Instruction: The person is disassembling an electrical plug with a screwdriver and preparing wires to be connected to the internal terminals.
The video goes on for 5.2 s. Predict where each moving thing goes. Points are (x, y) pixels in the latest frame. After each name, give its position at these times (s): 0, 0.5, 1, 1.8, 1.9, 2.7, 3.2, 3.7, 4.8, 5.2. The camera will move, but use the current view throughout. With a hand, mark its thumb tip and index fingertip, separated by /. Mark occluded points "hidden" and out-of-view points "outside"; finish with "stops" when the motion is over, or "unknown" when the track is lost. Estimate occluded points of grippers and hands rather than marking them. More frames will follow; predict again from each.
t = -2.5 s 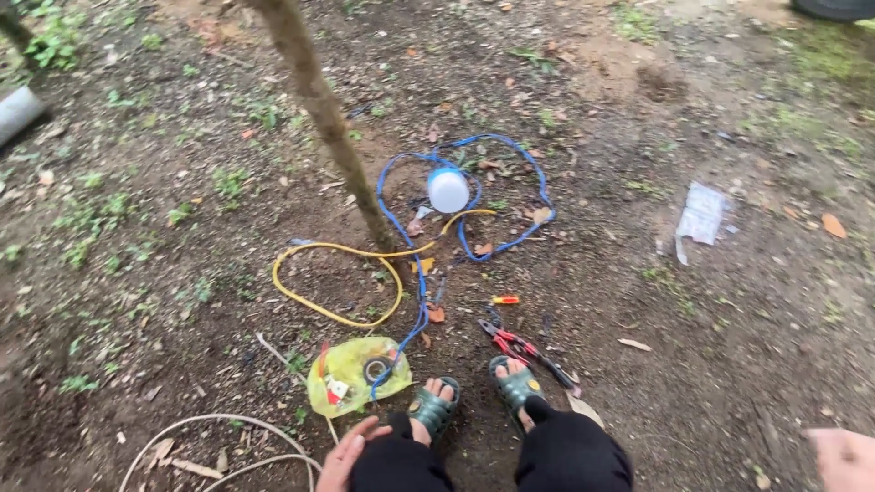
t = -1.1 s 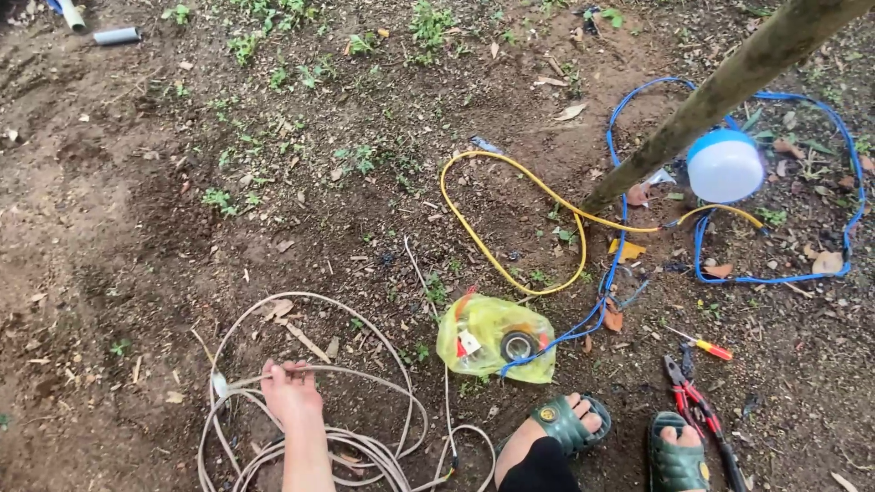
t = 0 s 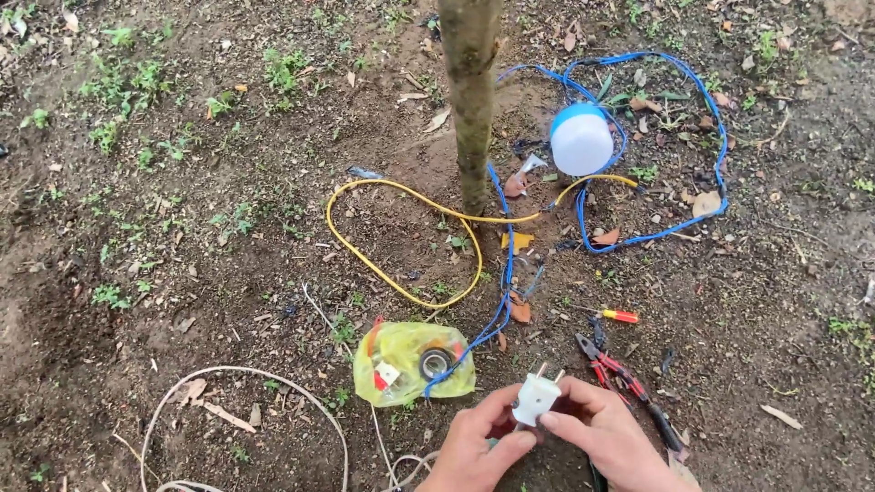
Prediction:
white plug body: (536, 398) (533, 399) (531, 402) (519, 417) (517, 419) (532, 377) (527, 376) (530, 377) (532, 384) (537, 387)
red and yellow screwdriver: (615, 316) (615, 316) (615, 316) (610, 311) (611, 314) (652, 368) (642, 397) (642, 405) (630, 404) (636, 421)
coiled beige cable: (253, 444) (284, 427) (315, 412) (351, 404) (351, 403) (333, 411) (340, 411) stops
left hand: (522, 442)/(533, 392) (533, 422)/(544, 391) (539, 408)/(546, 393) (542, 412)/(546, 391) (540, 410)/(543, 393) (551, 377)/(559, 359) (551, 377)/(557, 358) (555, 380)/(560, 359) (556, 389)/(563, 370) (561, 390)/(567, 372)
right hand: (551, 422)/(538, 406) (606, 382)/(593, 368) (661, 389)/(660, 380) (624, 317)/(627, 310) (624, 320)/(628, 314) (678, 380)/(659, 373) (672, 417)/(656, 395) (667, 427)/(656, 399) (637, 430)/(633, 414) (640, 436)/(624, 396)

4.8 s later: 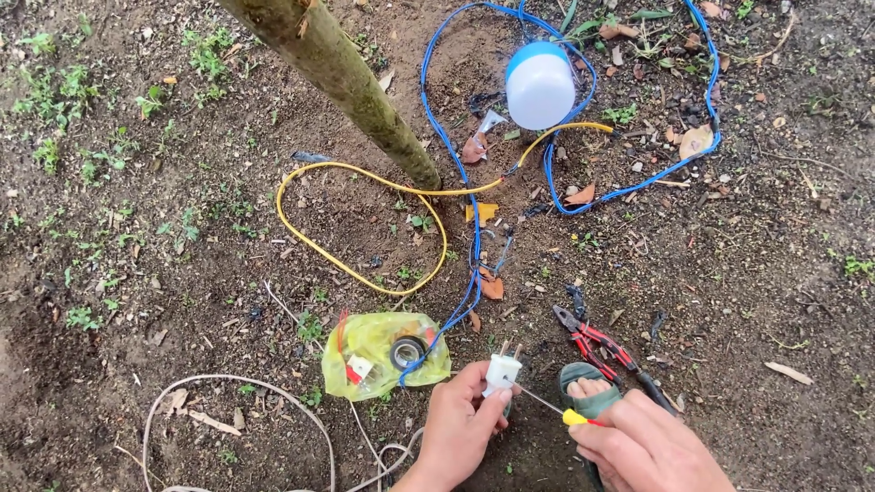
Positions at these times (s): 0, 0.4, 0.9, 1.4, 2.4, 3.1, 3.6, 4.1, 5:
white plug body: (502, 373) (507, 377) (504, 380) (496, 371) (491, 364) (504, 372) (503, 374) (515, 381) (517, 383)
red and yellow screwdriver: (577, 418) (592, 428) (582, 438) (579, 428) (565, 419) (581, 413) (568, 416) (578, 421) (580, 415)
left hand: (501, 399)/(511, 375) (506, 401)/(513, 380) (500, 404)/(511, 384) (496, 395)/(507, 372) (493, 386)/(495, 366) (501, 399)/(511, 375) (502, 398)/(512, 377) (510, 405)/(520, 383) (512, 408)/(522, 387)
right hand: (581, 450)/(576, 433) (595, 447)/(579, 401) (581, 452)/(565, 422) (564, 464)/(569, 406) (571, 435)/(552, 404) (585, 425)/(593, 409) (572, 442)/(572, 423) (580, 445)/(583, 413) (597, 435)/(604, 428)

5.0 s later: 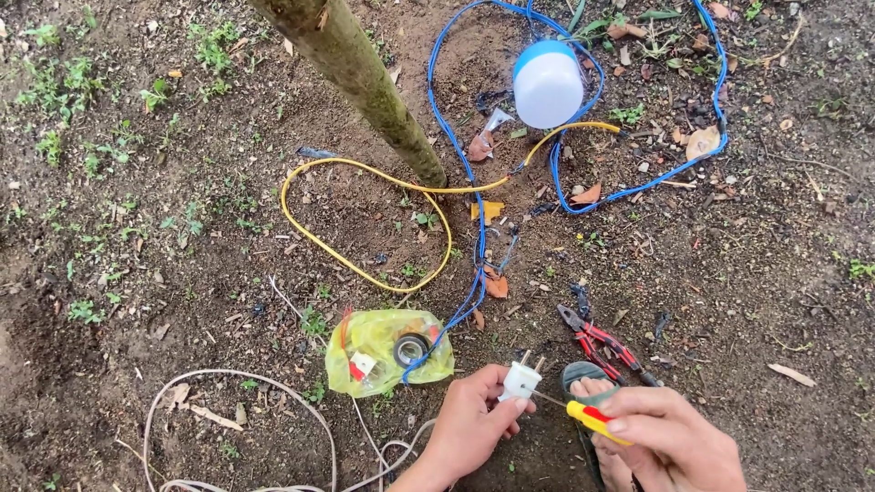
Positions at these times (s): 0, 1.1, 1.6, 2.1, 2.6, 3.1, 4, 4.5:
white plug body: (520, 383) (514, 378) (515, 379) (513, 378) (470, 375) (423, 427) (439, 438) (440, 424)
red and yellow screwdriver: (585, 415) (581, 421) (583, 424) (579, 414) (525, 424) (474, 463) (499, 457) (500, 450)
coiled beige cable: (250, 456) (249, 458) (249, 459) (249, 457) (217, 482) outside outside outside
left hand: (515, 408)/(525, 387) (511, 402)/(521, 383) (513, 403)/(522, 383) (512, 402)/(520, 381) (450, 369)/(474, 367) (413, 427)/(438, 396) (431, 450)/(452, 407) (432, 434)/(453, 393)
right hand: (602, 436)/(609, 429) (608, 461)/(608, 446) (600, 463)/(612, 451) (606, 459)/(607, 434) (545, 453)/(540, 444) (483, 469)/(478, 444) (507, 470)/(504, 446) (502, 467)/(502, 431)

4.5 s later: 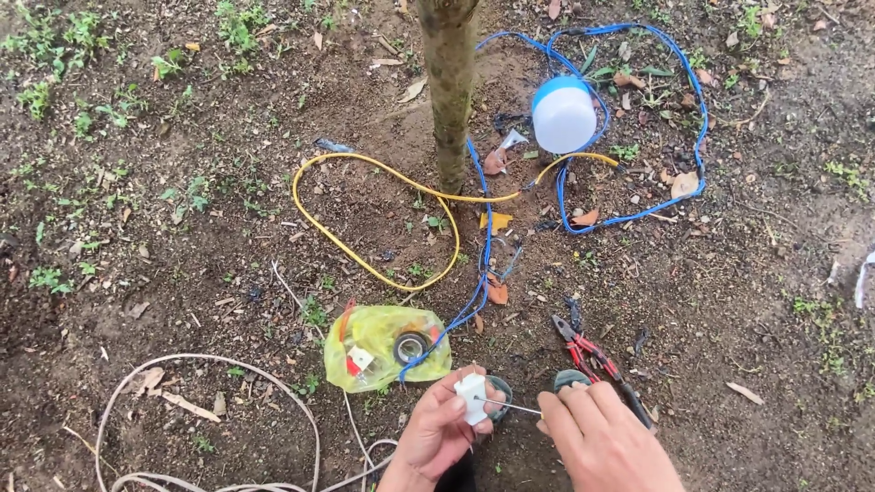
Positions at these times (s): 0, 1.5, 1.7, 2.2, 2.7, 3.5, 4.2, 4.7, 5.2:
red and yellow screwdriver: (541, 413) (537, 410) (535, 412) (530, 411) (542, 414) (533, 412) (530, 412) (536, 416) (518, 409)
left hand: (466, 404)/(481, 371) (469, 405)/(479, 373) (467, 406)/(477, 372) (464, 403)/(476, 369) (470, 406)/(480, 369) (469, 408)/(478, 371) (467, 406)/(473, 370) (460, 403)/(467, 366) (452, 400)/(461, 364)
right hand: (542, 429)/(544, 396) (545, 421)/(547, 401) (534, 425)/(538, 394) (546, 426)/(537, 396) (560, 423)/(557, 401) (553, 421)/(542, 402) (549, 418)/(537, 404) (543, 416)/(531, 409) (541, 420)/(522, 402)

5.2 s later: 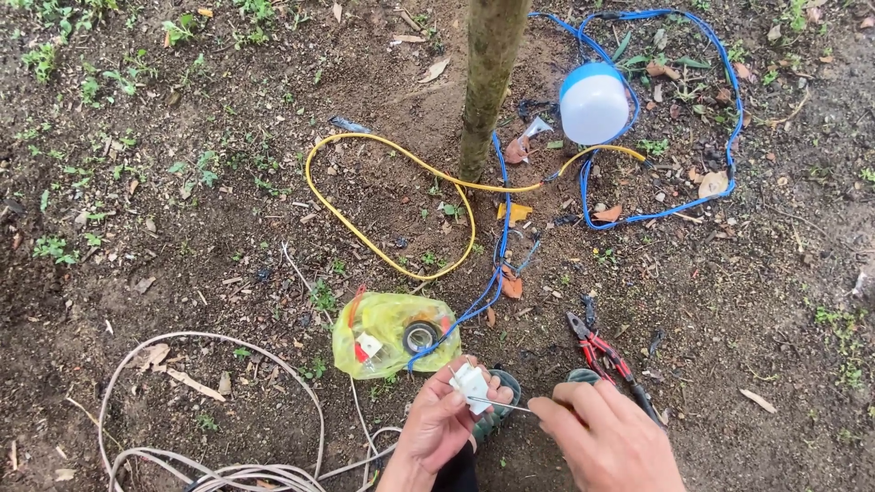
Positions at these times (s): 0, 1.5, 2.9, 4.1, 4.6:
white plug body: (472, 388) (508, 385) (533, 355) (549, 355) (550, 357)
white plug cover half: hidden hidden (484, 367) (392, 326) (386, 328)
red and yellow screwdriver: (535, 411) (552, 399) (562, 375) (569, 385) (570, 386)
left hand: (464, 396)/(473, 358) (497, 400)/(505, 358) (486, 377)/(490, 343) (378, 335)/(376, 319) (394, 383)/(398, 370)
right hand: (559, 424)/(540, 405) (517, 413)/(529, 378) (542, 374)/(533, 373) (558, 371)/(545, 369) (558, 372)/(546, 371)

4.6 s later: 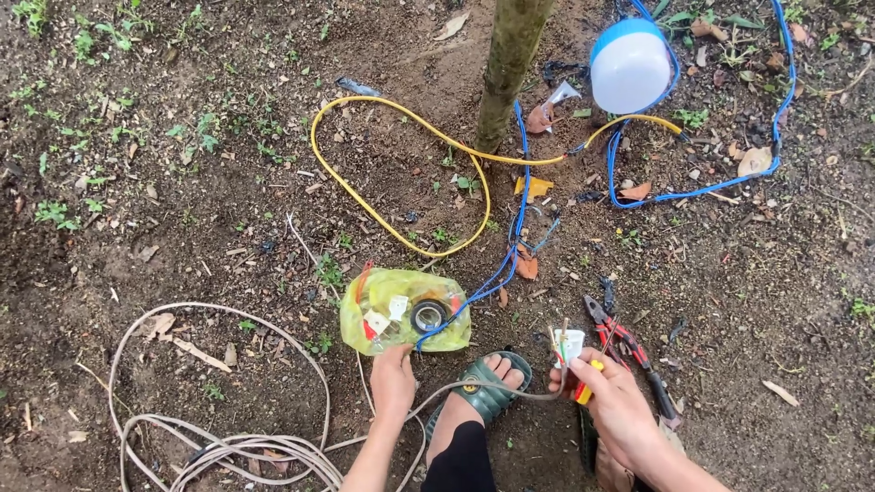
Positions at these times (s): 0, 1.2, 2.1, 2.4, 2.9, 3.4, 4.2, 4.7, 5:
white plug body: (570, 344) (571, 343) (570, 346) (569, 346) (569, 347) (565, 345) (556, 352) (564, 341) (556, 323)
red and yellow screwdriver: (591, 376) (593, 375) (591, 378) (590, 377) (593, 377) (589, 376) (588, 371) (588, 348) (588, 345)
coiled beige cable: (230, 430) (237, 429) (233, 427) (235, 424) (239, 422) (237, 427) (249, 426) (250, 429) (257, 426)
left hand: (405, 360)/(409, 347) (395, 329)/(394, 322) (446, 290)/(444, 285) (443, 287)/(444, 286) (387, 308)/(388, 308) (456, 324)/(458, 308) (543, 371)/(560, 356) (528, 359)/(529, 355) (501, 347)/(509, 350)
right hand: (578, 361)/(565, 359) (579, 363)/(567, 359) (578, 364)/(567, 361) (578, 364)/(567, 364) (578, 364)/(566, 365) (574, 364)/(561, 366) (568, 370)/(563, 367) (577, 353)/(578, 357) (576, 349)/(579, 326)

